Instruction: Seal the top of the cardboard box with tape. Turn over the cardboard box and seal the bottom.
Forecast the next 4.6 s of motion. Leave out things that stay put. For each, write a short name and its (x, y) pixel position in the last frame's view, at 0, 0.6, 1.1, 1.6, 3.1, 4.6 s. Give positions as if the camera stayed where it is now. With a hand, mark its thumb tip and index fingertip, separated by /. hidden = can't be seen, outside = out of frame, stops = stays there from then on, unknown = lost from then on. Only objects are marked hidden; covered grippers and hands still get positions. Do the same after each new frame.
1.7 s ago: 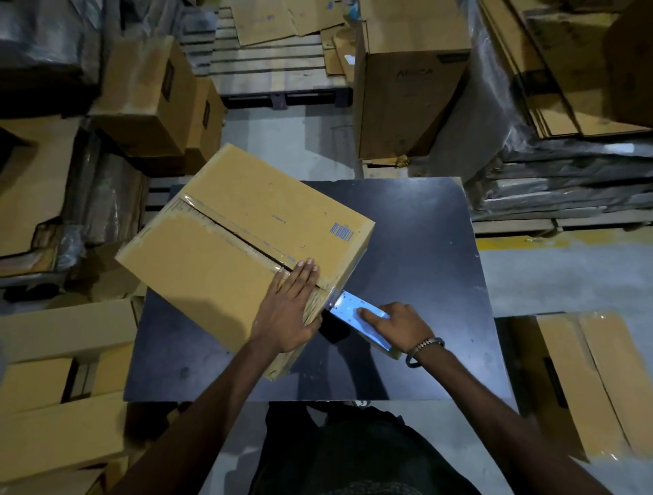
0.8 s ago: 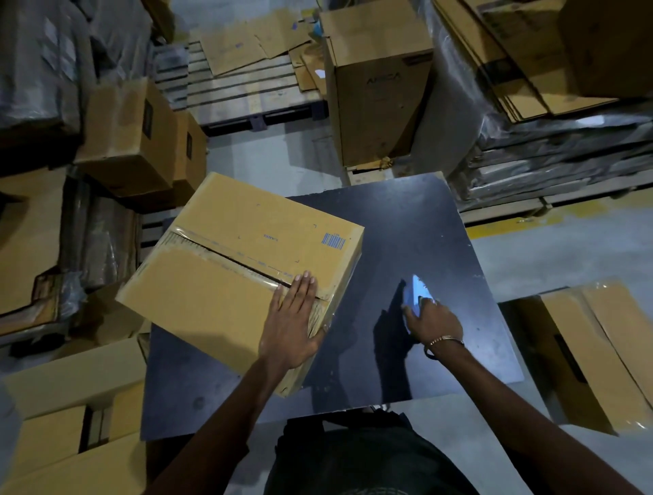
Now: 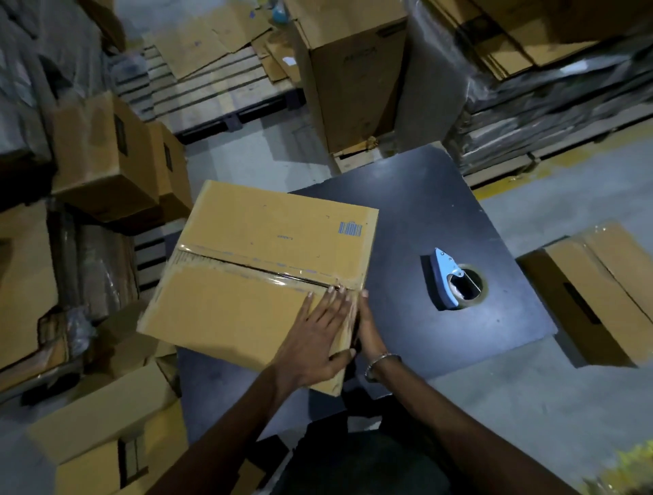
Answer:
brown cardboard box with barcode: (265, 278) (260, 276) (262, 277) (263, 277) (279, 299) (284, 293)
blue tape dispenser: (457, 282) (457, 282) (457, 282) (457, 282) (448, 273) (367, 231)
left hand: (351, 348)/(347, 298) (229, 269)/(207, 248) (185, 246)/(181, 250) (178, 235)/(182, 252) (385, 267)/(370, 234) (352, 172)/(346, 182)
right hand: (363, 287)/(354, 289) (338, 279)/(375, 270) (302, 289)/(330, 265) (340, 259)/(364, 269) (440, 283)/(452, 292) (357, 216)/(363, 235)

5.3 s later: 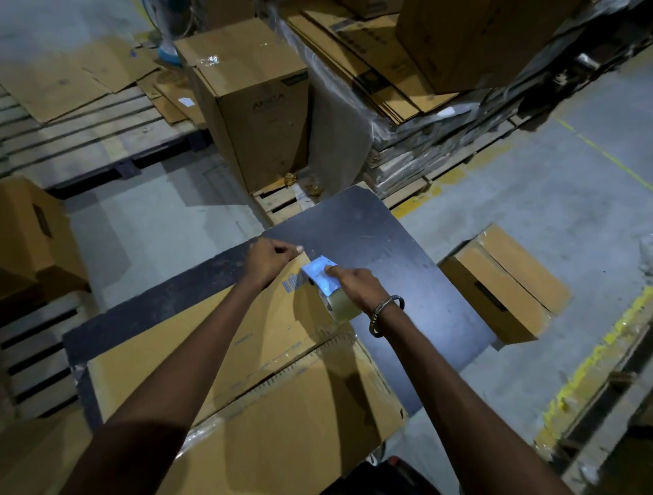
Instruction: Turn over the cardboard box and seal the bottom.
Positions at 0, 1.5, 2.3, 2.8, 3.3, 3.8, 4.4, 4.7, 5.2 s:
brown cardboard box with barcode: (255, 383) (249, 411) (265, 429) (274, 438) (288, 442) (292, 447) (313, 469) (295, 450) (280, 435)
blue tape dispenser: (331, 286) (385, 373) (421, 436) (442, 473) outside (442, 494) (447, 400) (429, 355) (431, 365)
left hand: (302, 248)/(298, 254) (366, 288)/(344, 261) (389, 329)/(369, 302) (413, 358)/(399, 332) (411, 358)/(398, 333) (413, 362)/(395, 343) (411, 380)/(397, 355) (417, 450)/(385, 390) (392, 447)/(380, 393)
right hand: (327, 266)/(338, 288) (379, 350)/(392, 382) (417, 414)/(421, 445) (438, 453)/(442, 479) outside (445, 476)/outside (446, 396)/(444, 405) (424, 365)/(430, 350) (433, 446)/(428, 419)

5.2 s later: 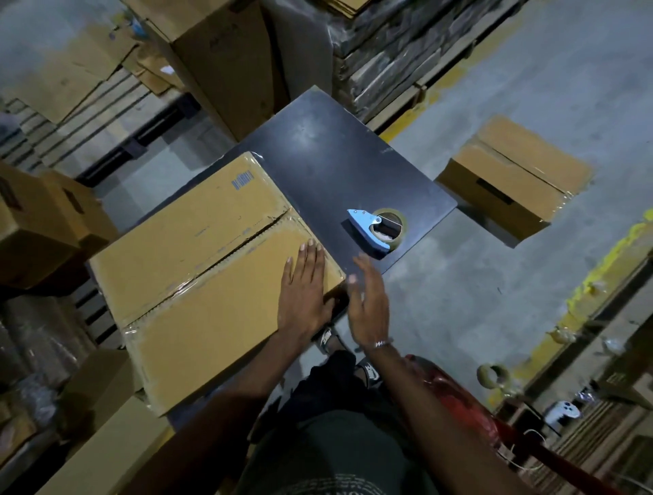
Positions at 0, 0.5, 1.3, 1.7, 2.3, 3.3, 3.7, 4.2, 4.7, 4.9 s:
brown cardboard box with barcode: (212, 274) (213, 271) (210, 271) (210, 268) (207, 263) (214, 267) (209, 252) (212, 209) (215, 215) (218, 214)
blue tape dispenser: (377, 229) (377, 229) (377, 229) (377, 229) (377, 229) (377, 229) (377, 229) (377, 229) (363, 220) (375, 228)
left hand: (333, 293)/(315, 249) (320, 301)/(310, 259) (271, 237)/(253, 220) (258, 217)/(241, 201) (259, 219)/(243, 202) (250, 208)/(246, 199) (248, 193)/(241, 185) (254, 149)/(237, 144) (276, 185)/(250, 175) (278, 183)/(253, 174)
right hand: (354, 276)/(354, 259) (360, 249)/(344, 244) (312, 216)/(318, 243) (287, 203)/(299, 233) (250, 162)/(266, 157) (254, 145)/(260, 163) (240, 156)/(250, 147) (297, 173)/(302, 151) (363, 186)/(368, 205) (367, 246)/(380, 242)

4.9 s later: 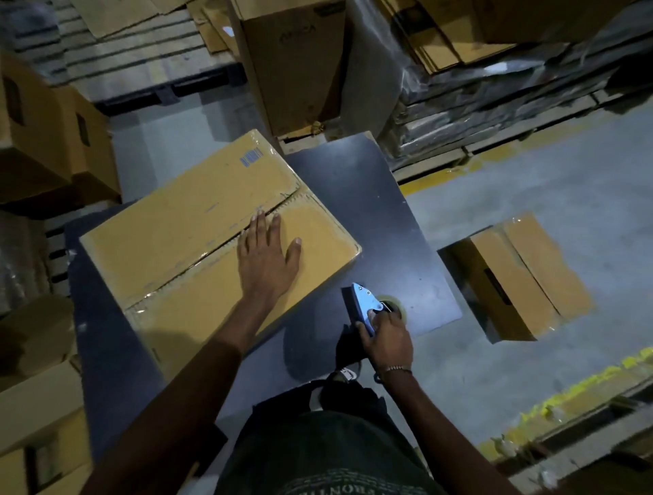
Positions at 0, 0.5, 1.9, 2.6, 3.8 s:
brown cardboard box with barcode: (219, 250) (223, 255) (205, 253) (218, 254) (221, 252)
blue tape dispenser: (373, 309) (382, 292) (81, 282) (56, 267) (112, 315)
left hand: (293, 240)/(272, 218) (310, 291)/(288, 264) (80, 235)/(81, 232) (90, 232)/(92, 243) (99, 225)/(106, 212)
right hand: (358, 330)/(372, 331) (381, 292)/(390, 302) (82, 273)/(107, 289) (55, 246)/(77, 264) (110, 292)/(140, 310)

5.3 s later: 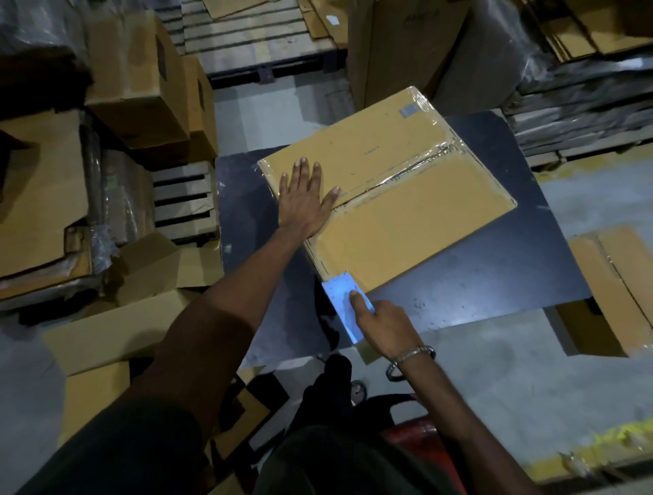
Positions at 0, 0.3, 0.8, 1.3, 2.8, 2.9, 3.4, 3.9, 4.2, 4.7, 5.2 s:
blue tape dispenser: (350, 309) (349, 312) (372, 354) (364, 341) (459, 291) stops
left hand: (335, 188)/(312, 164) (353, 227)/(329, 199) (353, 225)/(329, 198) (353, 226)/(330, 199) (328, 279)/(324, 277) (319, 285)/(310, 285) (301, 265)/(305, 282) (288, 220)/(271, 236) (282, 190)/(290, 203) (275, 144)/(266, 155) (278, 142)/(268, 141)
right hand: (351, 290)/(368, 327) (351, 296)/(366, 330) (382, 340)/(398, 383) (370, 322)/(381, 350) (383, 256)/(398, 236) (383, 257)/(397, 236) (381, 251)/(394, 238) (346, 242)/(359, 228) (336, 216)/(348, 196) (324, 202)/(333, 178) (335, 184)/(340, 167)

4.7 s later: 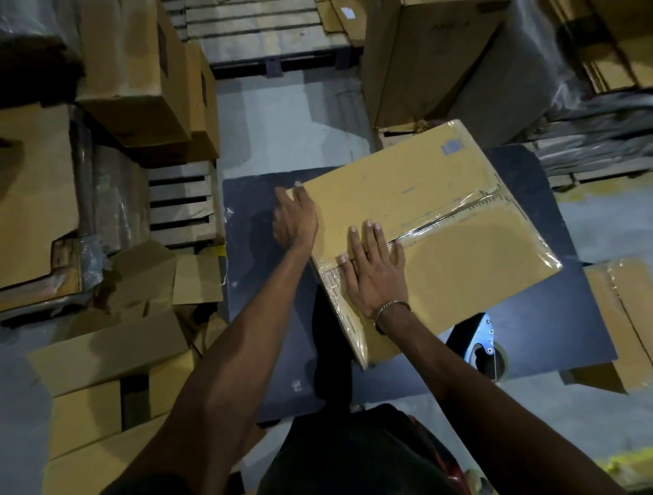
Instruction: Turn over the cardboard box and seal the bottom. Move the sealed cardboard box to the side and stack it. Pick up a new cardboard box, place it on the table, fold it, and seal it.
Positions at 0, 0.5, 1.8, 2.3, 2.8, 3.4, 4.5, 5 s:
brown cardboard box with barcode: (420, 235) (437, 231) (555, 212) outside outside outside outside outside
left hand: (296, 185)/(284, 192) (300, 183)/(287, 178) (416, 215)/(352, 211) outside/(607, 168) outside outside outside (430, 362)/(436, 360)
right hand: (349, 257)/(359, 228) (363, 239)/(368, 217) (565, 172)/(595, 178) outside outside outside outside (470, 324)/(462, 319)

